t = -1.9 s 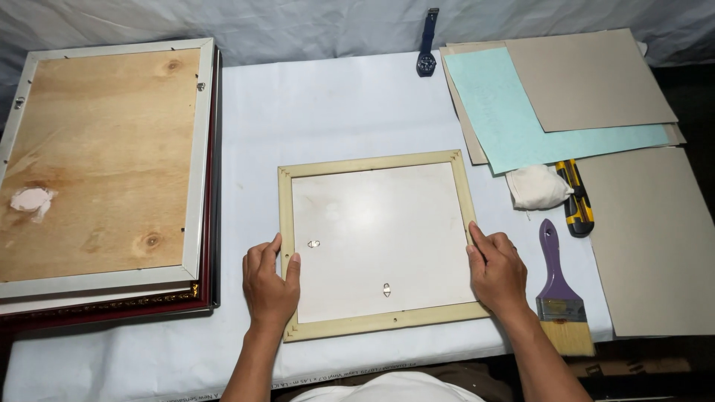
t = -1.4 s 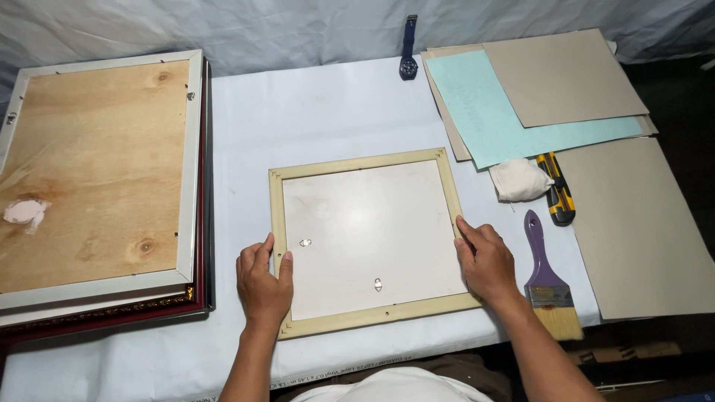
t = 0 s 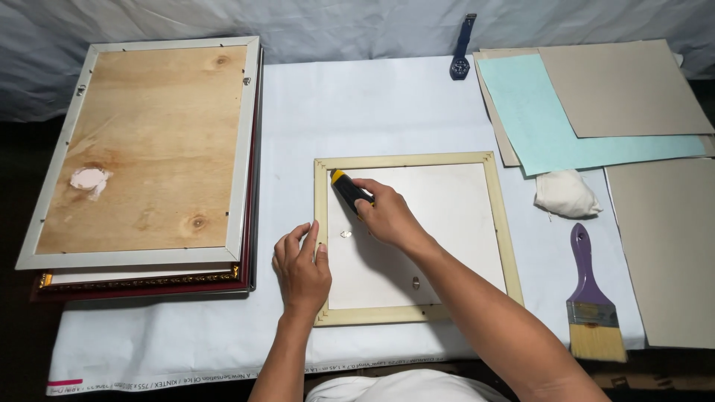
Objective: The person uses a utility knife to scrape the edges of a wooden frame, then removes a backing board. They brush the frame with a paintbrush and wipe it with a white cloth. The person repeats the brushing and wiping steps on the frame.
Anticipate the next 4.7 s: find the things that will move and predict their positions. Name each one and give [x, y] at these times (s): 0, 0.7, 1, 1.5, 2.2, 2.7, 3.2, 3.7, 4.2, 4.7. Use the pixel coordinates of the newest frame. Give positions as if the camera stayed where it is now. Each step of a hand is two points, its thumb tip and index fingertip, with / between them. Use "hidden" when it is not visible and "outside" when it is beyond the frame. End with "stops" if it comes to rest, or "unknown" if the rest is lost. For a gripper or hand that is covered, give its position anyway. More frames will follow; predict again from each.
yellow and black utility knife: [353, 194] [352, 272] [357, 330] [367, 196] [438, 182] [515, 182] [516, 215] [540, 290] [512, 262] [355, 192]
right hand: [362, 202]/[356, 184] [358, 281]/[350, 265] [377, 343]/[356, 326] [385, 209]/[369, 195] [457, 196]/[440, 182] [536, 197]/[525, 176] [530, 225]/[519, 209] [560, 307]/[547, 286] [527, 280]/[518, 256] [366, 201]/[363, 185]

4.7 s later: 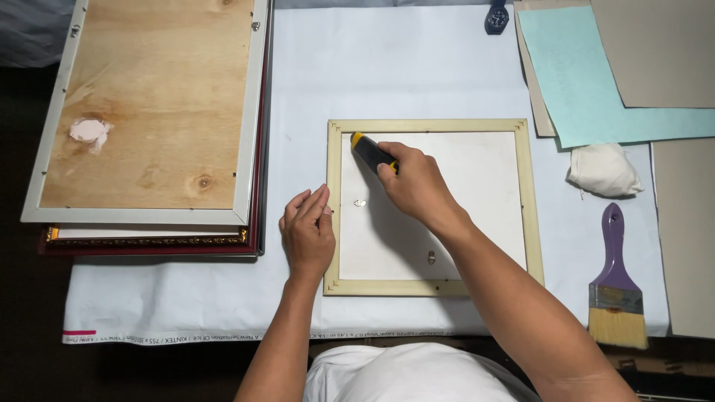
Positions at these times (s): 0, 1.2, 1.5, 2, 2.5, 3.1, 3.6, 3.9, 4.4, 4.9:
yellow and black utility knife: [375, 156] [376, 276] [422, 266] [543, 263] [470, 243] [467, 271] [576, 273] [554, 184] [535, 143] [541, 193]
right hand: [386, 167]/[383, 149] [390, 288]/[376, 273] [452, 271]/[426, 265] [585, 265]/[539, 261] [508, 253]/[471, 240] [495, 275]/[467, 272] [623, 280]/[581, 273] [579, 203]/[566, 176] [544, 160]/[547, 136] [558, 212]/[557, 189]

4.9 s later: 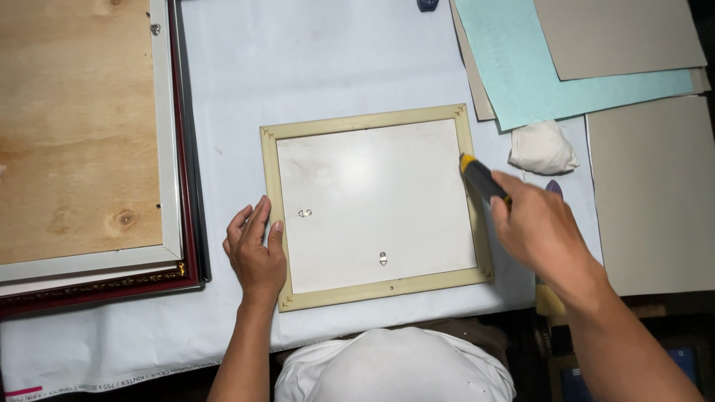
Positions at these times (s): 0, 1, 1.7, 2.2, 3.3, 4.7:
yellow and black utility knife: [486, 184] [333, 164] [474, 132] [368, 166] [321, 313] [486, 135]
right hand: [502, 205]/[502, 177] [356, 179]/[330, 169] [502, 150]/[478, 141] [380, 183]/[376, 155] [341, 327]/[325, 308] [511, 157]/[498, 132]

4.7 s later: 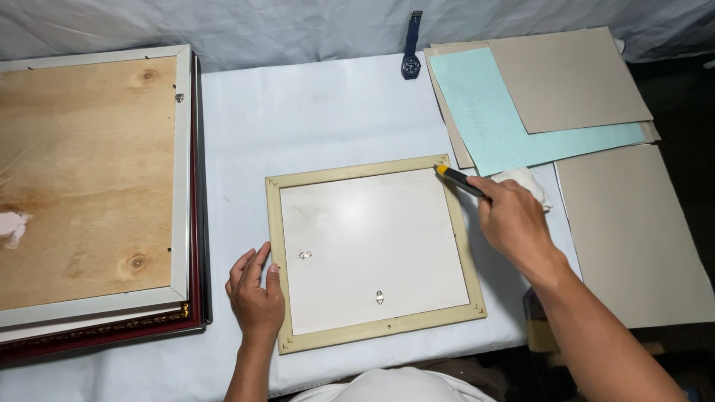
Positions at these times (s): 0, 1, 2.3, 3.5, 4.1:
yellow and black utility knife: [466, 183] [457, 281] [327, 331] [347, 194] [451, 168]
right hand: [489, 202]/[476, 180] [474, 307]/[473, 269] [347, 337]/[334, 326] [369, 202]/[348, 199] [480, 174]/[459, 170]

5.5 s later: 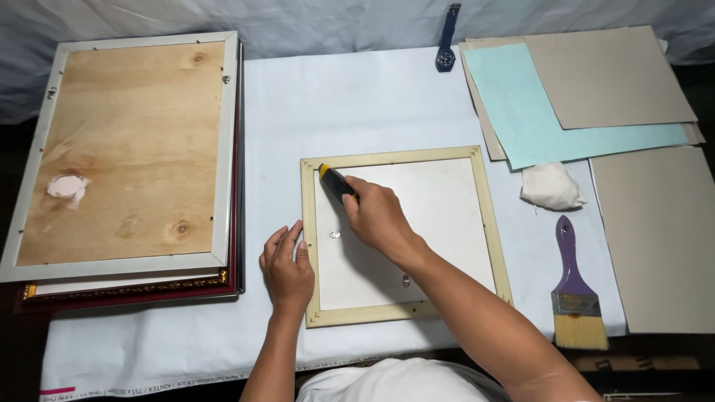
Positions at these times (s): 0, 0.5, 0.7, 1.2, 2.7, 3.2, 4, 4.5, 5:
yellow and black utility knife: [340, 186] [350, 329] [448, 266] [538, 243] stops
left hand: [301, 245]/[299, 223] [301, 245]/[297, 222] [302, 245]/[298, 222] [313, 242]/[300, 221] [401, 300]/[402, 299] [411, 302]/[410, 298] [406, 299]/[407, 282] [304, 237]/[301, 239] [308, 235]/[305, 238]
right hand: [351, 201]/[351, 181] [371, 352]/[361, 325] [475, 302]/[466, 270] [480, 244]/[488, 222] [401, 181]/[401, 170] [384, 159]/[388, 161] [403, 176]/[404, 168] [474, 224]/[482, 228] [481, 221]/[483, 227]

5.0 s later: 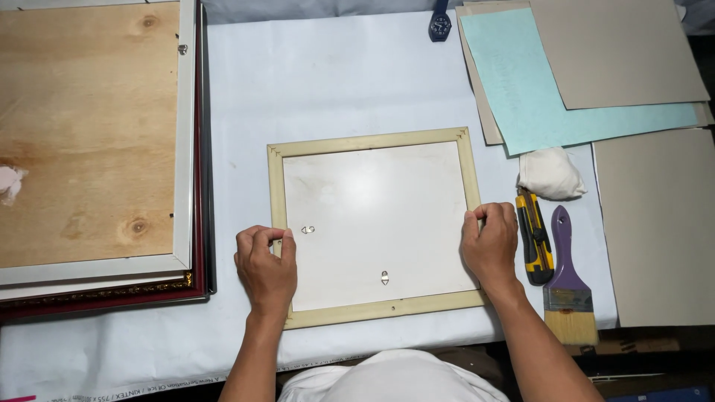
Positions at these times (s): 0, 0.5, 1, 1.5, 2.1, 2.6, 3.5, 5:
white backing board with metal hangers: [378, 224] [378, 224] [378, 224] [378, 224] [377, 225] [378, 227] [386, 73] outside
left hand: [285, 233]/[282, 236] [337, 198]/[331, 188] [368, 147]/[365, 141] [311, 184]/[310, 175] [301, 239]/[298, 240] [301, 233]/[296, 230] [174, 95]/outside [253, 72]/[220, 37]
right hand: [471, 214]/[474, 221] [422, 276]/[420, 277] [395, 300]/[398, 303] [423, 284]/[420, 280] [458, 250]/[460, 247] [450, 249]/[461, 246] [481, 110]/[480, 98] [377, 44]/[397, 15]

